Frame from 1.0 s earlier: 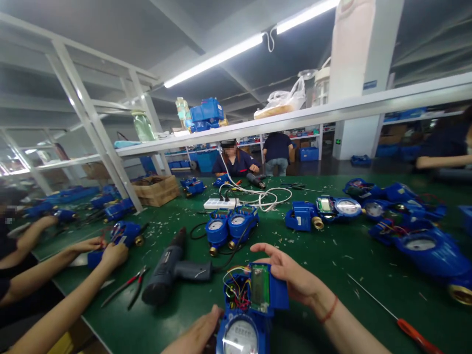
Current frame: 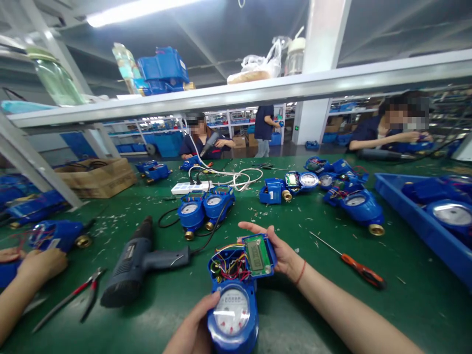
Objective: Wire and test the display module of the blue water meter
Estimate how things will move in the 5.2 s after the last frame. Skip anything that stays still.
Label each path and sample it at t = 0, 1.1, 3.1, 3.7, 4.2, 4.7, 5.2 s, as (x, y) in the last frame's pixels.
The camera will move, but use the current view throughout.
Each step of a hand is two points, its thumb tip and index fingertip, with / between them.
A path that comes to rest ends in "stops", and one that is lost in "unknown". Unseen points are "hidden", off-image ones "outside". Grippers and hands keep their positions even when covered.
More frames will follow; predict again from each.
blue water meter: (232, 303) (179, 312) (151, 305) (143, 315) (137, 317) (143, 308) (138, 319)
LCD display module in blue cover: (258, 256) (172, 336) (172, 336) (172, 336) (172, 336) (164, 333) (157, 341)
grey heat gun: (132, 264) (132, 264) (327, 316) (296, 308) stops
left hand: (222, 295)/(232, 295) (168, 339)/(160, 292) (138, 318)/(140, 275) (106, 351)/(113, 322) outside/(178, 327) (138, 337)/(116, 303) (120, 347)/(126, 290)
right hand: (269, 226)/(241, 226) (185, 254)/(185, 253) (334, 266)/(317, 258) (235, 240)/(236, 234) (201, 310)/(203, 276) (200, 341)/(193, 294) outside/(196, 295)

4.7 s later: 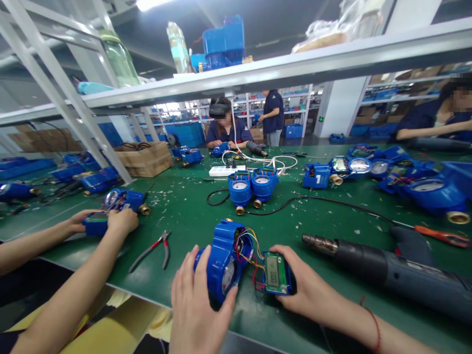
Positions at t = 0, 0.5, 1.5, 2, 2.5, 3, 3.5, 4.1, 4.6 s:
blue water meter: (223, 261) (219, 269) (225, 267) (228, 266) (228, 266) (228, 266) (228, 266) (233, 273) (231, 265)
LCD display module in blue cover: (277, 272) (288, 272) (288, 274) (288, 291) (293, 300) (297, 295) (291, 299) (289, 303) (283, 281)
left hand: (226, 282)/(208, 250) (212, 287)/(209, 243) (213, 290)/(218, 286) (231, 269)/(230, 263) (252, 289)/(262, 260) (231, 319)/(244, 322) (220, 329)/(240, 319) (230, 293)/(230, 244) (256, 285)/(242, 251)
right hand: (282, 294)/(268, 254) (282, 304)/(274, 255) (284, 313)/(274, 260) (284, 327)/(272, 267) (290, 332)/(271, 282) (298, 318)/(272, 276) (299, 307)/(270, 278) (296, 310)/(272, 276) (284, 291)/(268, 260)

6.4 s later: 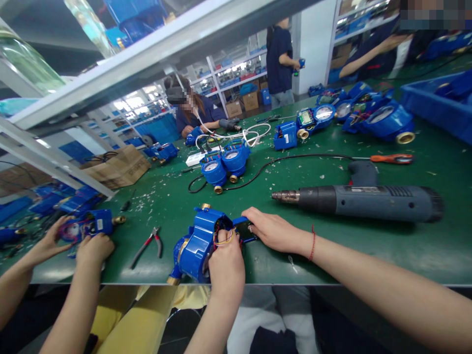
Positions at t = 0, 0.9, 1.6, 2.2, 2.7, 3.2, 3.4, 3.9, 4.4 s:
left hand: (234, 237)/(234, 233) (235, 233)/(237, 234) (245, 245)/(232, 234) (244, 249)/(238, 240) (245, 249)/(238, 241) (241, 248)/(242, 251) (239, 251)/(242, 256) (231, 271)/(239, 255) (207, 238)/(189, 220)

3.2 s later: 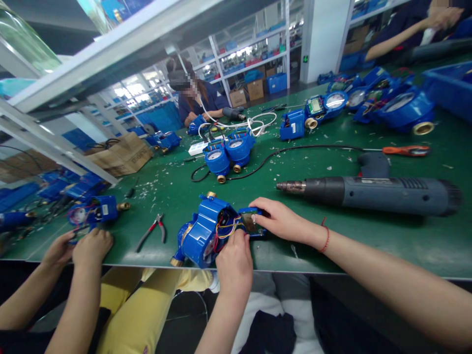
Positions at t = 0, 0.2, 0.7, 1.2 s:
left hand: (244, 236)/(244, 239) (242, 238)/(245, 244) (234, 257)/(242, 242) (211, 225)/(193, 207)
right hand: (254, 216)/(248, 211) (255, 219)/(247, 213) (256, 216)/(248, 212) (256, 215)/(241, 205)

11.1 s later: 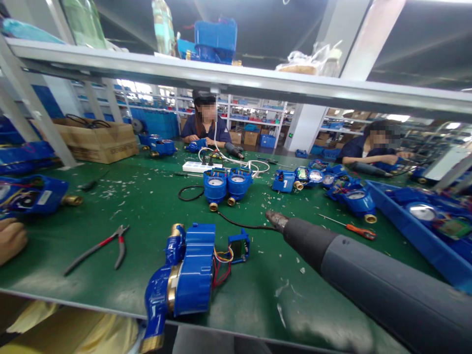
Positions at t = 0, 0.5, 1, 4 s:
grey heat gun: (376, 280) (341, 281) (329, 256) (329, 256)
right hand: (280, 225)/(275, 222) (341, 267)/(327, 259) unknown

